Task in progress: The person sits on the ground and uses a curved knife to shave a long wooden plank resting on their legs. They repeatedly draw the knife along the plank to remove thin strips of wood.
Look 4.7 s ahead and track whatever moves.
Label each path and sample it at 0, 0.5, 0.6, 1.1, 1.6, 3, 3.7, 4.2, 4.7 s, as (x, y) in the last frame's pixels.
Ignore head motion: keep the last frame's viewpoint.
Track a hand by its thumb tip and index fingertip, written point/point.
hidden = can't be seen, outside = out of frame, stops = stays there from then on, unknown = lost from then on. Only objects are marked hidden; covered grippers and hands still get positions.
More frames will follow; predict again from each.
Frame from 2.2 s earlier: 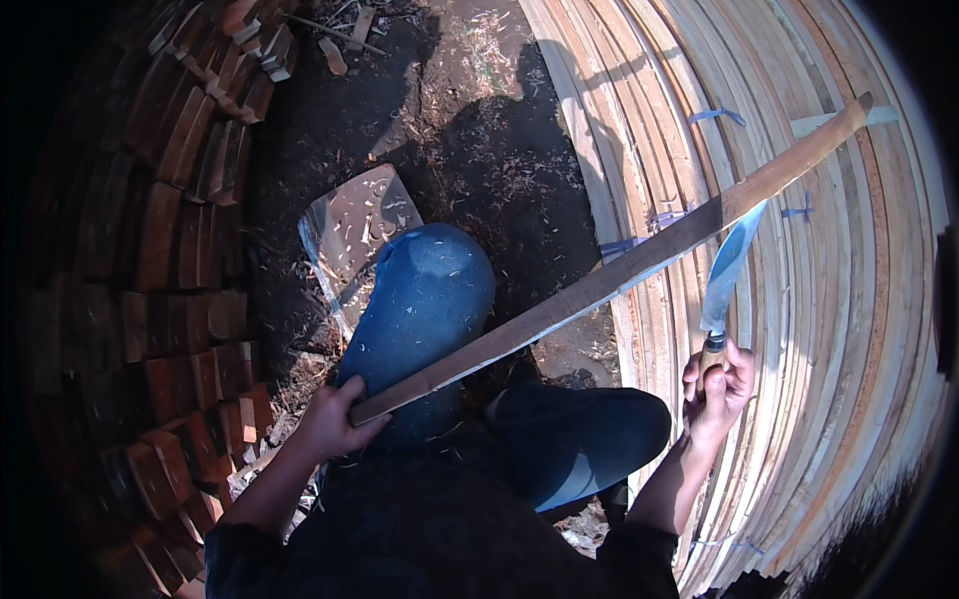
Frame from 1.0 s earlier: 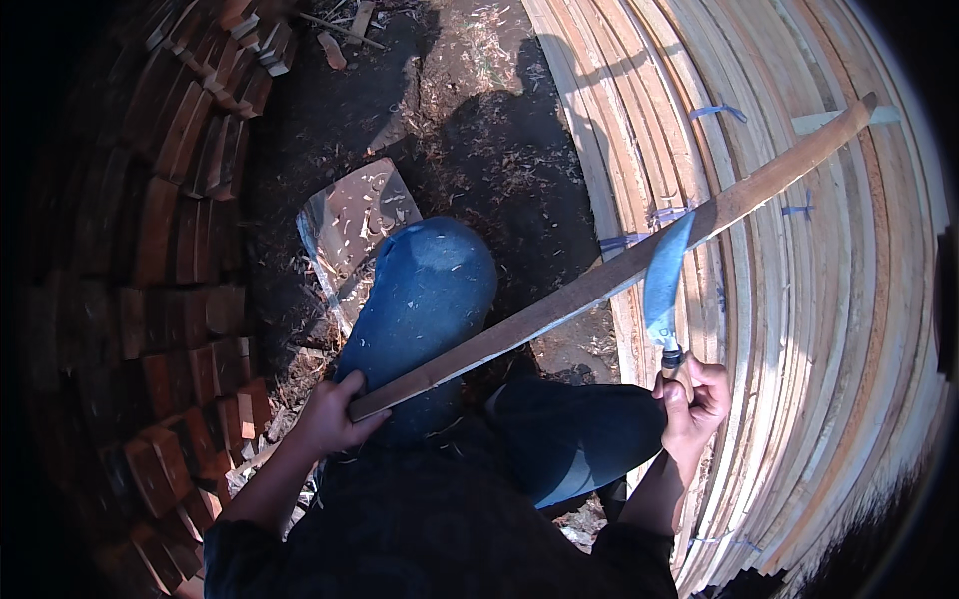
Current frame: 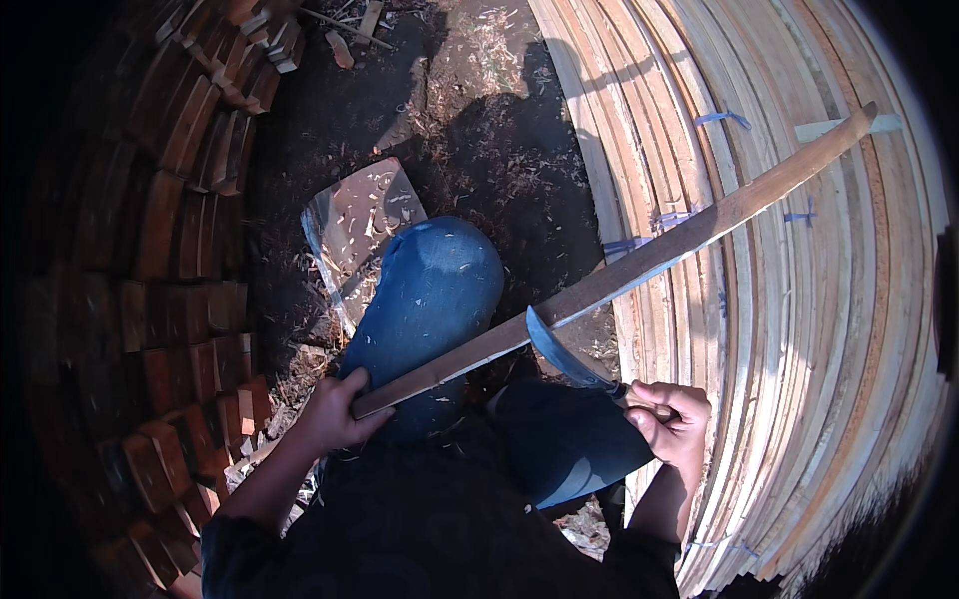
curved knife with wooden handle: (577, 367) (624, 328) (643, 321) (620, 327) (639, 316) (685, 304) (559, 336) (731, 311) (649, 319)
right hand: (633, 409)/(642, 387) (648, 401)/(659, 373) (672, 404)/(688, 371) (646, 398)/(660, 374) (673, 397)/(689, 368) (680, 400)/(688, 373) (608, 402)/(604, 377) (712, 407)/(725, 382) (667, 403)/(684, 377)

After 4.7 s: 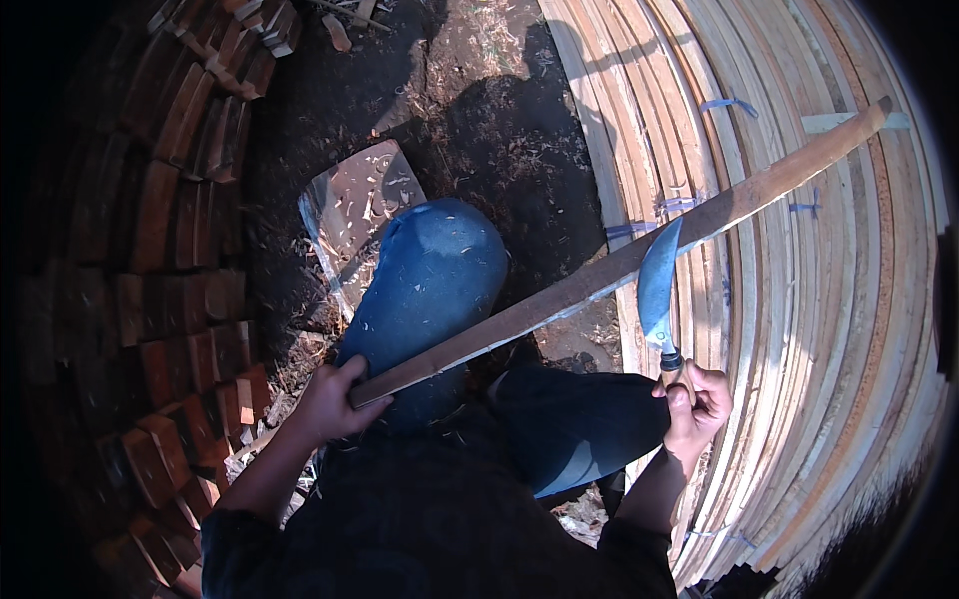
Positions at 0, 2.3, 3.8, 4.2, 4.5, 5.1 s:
long wooden plank: (628, 261) (637, 224) (628, 244) stops
curved knife with wooden handle: (655, 307) (623, 318) (598, 326) (568, 357) (650, 312) (682, 293)
right hand: (673, 394)/(689, 367) (662, 393)/(672, 370) (626, 398)/(650, 365) (614, 408)/(634, 379) (656, 397)/(677, 375) (654, 390)/(680, 361)

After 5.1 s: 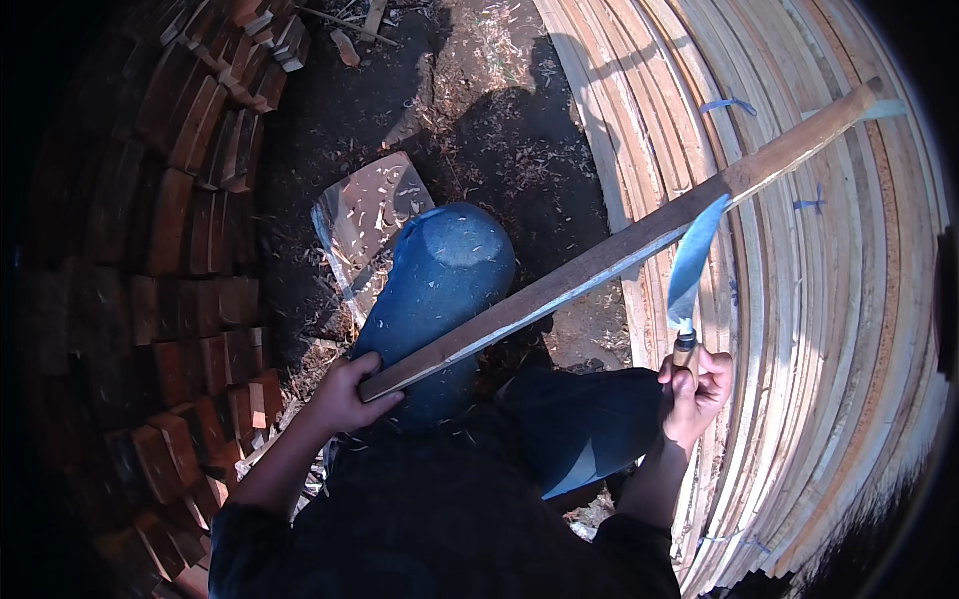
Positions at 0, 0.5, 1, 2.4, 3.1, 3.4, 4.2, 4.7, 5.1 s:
long wooden plank: (628, 246) (628, 243) (618, 249) (622, 253) (620, 259) (611, 262) (614, 267) (622, 264) (610, 269)
curved knife with wooden handle: (683, 286) (690, 288) (634, 314) (691, 306) (566, 350) (627, 316) (631, 322) (582, 349) (629, 313)
right hand: (659, 383)/(684, 354) (680, 387)/(697, 354) (651, 398)/(675, 368) (671, 400)/(708, 370) (622, 398)/(642, 379) (645, 390)/(679, 363) (652, 398)/(675, 377) (622, 414)/(648, 376) (639, 390)/(670, 370)

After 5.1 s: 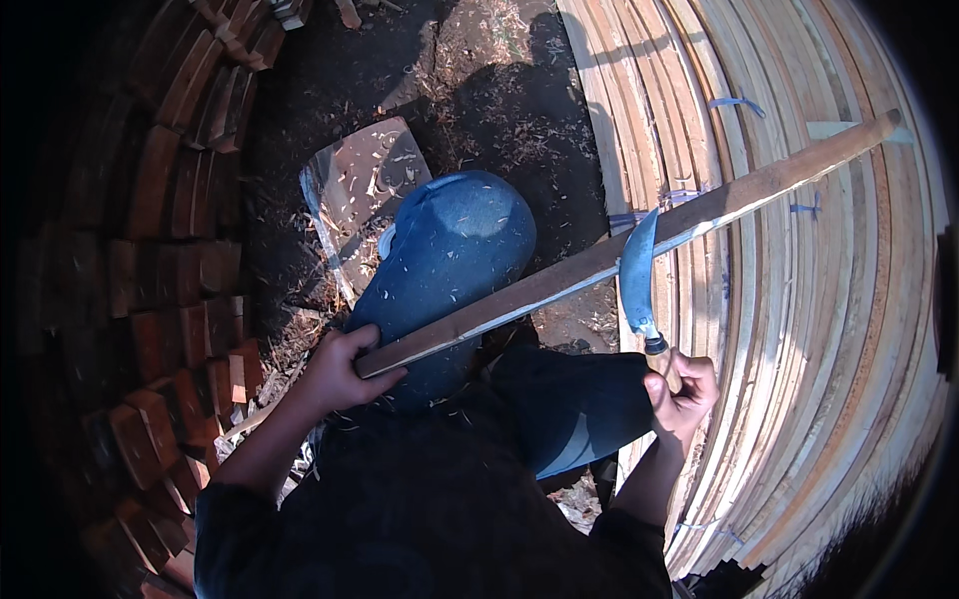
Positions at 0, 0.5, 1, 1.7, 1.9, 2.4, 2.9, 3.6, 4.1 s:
curved knife with wooden handle: (637, 299) (635, 299) (594, 317) (695, 290) (730, 296) (716, 285) (665, 291) (728, 288) (665, 281)
right hand: (643, 377)/(674, 359) (634, 383)/(660, 363) (616, 389)/(641, 367) (631, 387)/(662, 362) (664, 394)/(701, 365) (664, 387)/(698, 360) (645, 386)/(675, 365) (673, 382)/(705, 350) (631, 365)/(671, 340)

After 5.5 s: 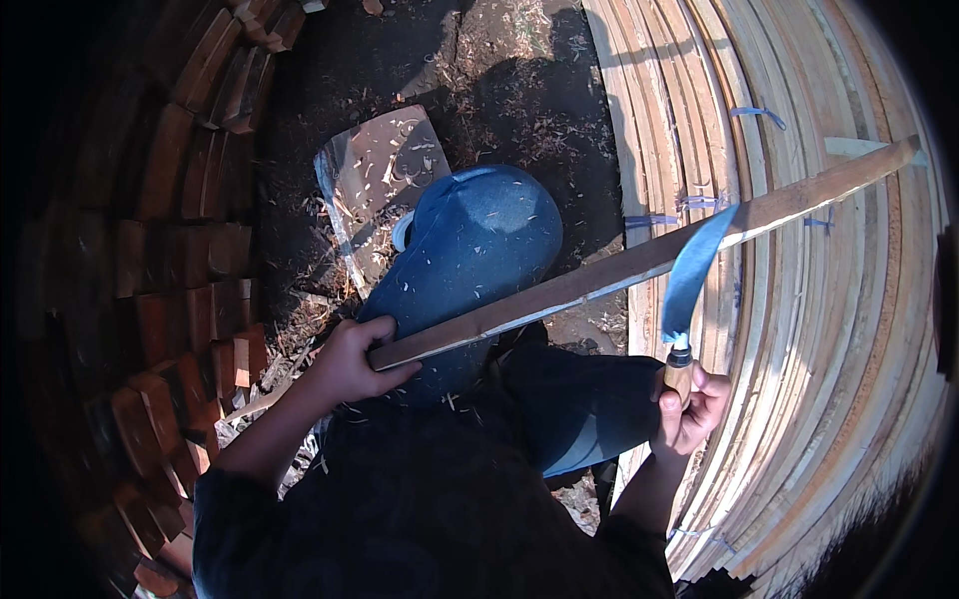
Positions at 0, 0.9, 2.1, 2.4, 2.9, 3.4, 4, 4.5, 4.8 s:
long wooden plank: (647, 259) (647, 259) (663, 185) (694, 191) (714, 161) (694, 167) (677, 177) (682, 169) (683, 178)
curved knife with wooden handle: (682, 298) (557, 340) (661, 328) (640, 303) (622, 297) (569, 239) (569, 250) (566, 263) (606, 243)
left hand: (414, 368)/(381, 354) (415, 371)/(382, 357) (389, 355)/(375, 311) (423, 361)/(408, 317) (431, 337)/(412, 303) (478, 313)/(452, 282) (491, 320)/(466, 296) (491, 318)/(465, 292) (497, 317)/(470, 287)
right hand: (649, 401)/(681, 375) (615, 387)/(650, 362) (622, 358)/(634, 342) (602, 337)/(608, 332) (609, 327)/(600, 318) (578, 301)/(597, 299) (585, 293)/(612, 306) (580, 306)/(606, 313) (623, 289)/(634, 302)

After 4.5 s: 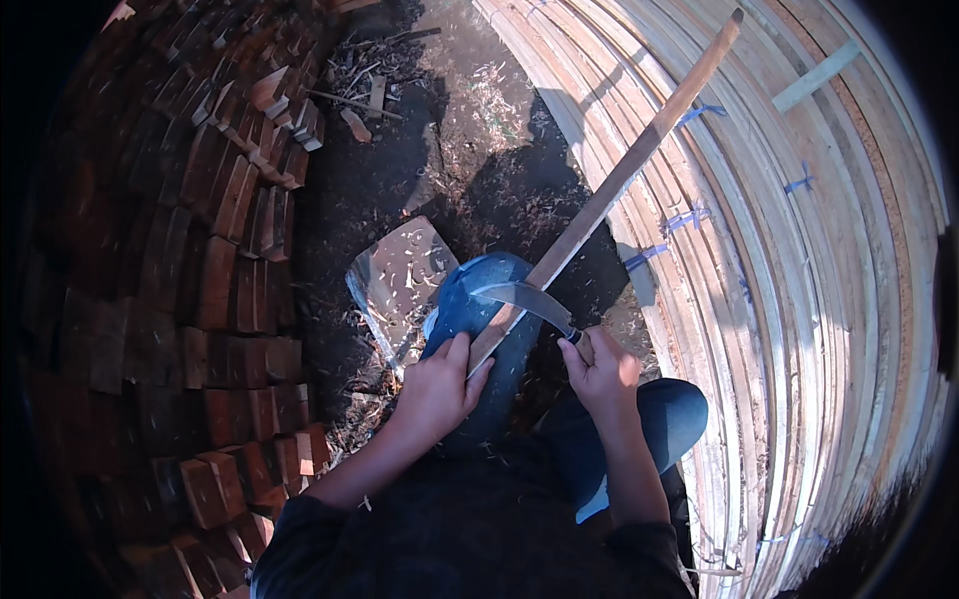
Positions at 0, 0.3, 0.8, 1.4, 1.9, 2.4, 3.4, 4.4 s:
long wooden plank: (607, 196) (609, 203) (603, 198) (606, 187) (604, 182) (602, 184) (586, 187) (563, 192)
curved knife with wooden handle: (542, 307) (577, 282) (570, 296) (584, 262) (574, 266) (550, 290) (580, 243) (524, 301)
right hand: (564, 339)/(589, 339) (601, 316)/(619, 324) (583, 327)/(605, 329) (601, 299)/(621, 308) (589, 307)/(610, 319) (577, 319)/(602, 323) (594, 280)/(620, 289) (550, 325)/(587, 326)

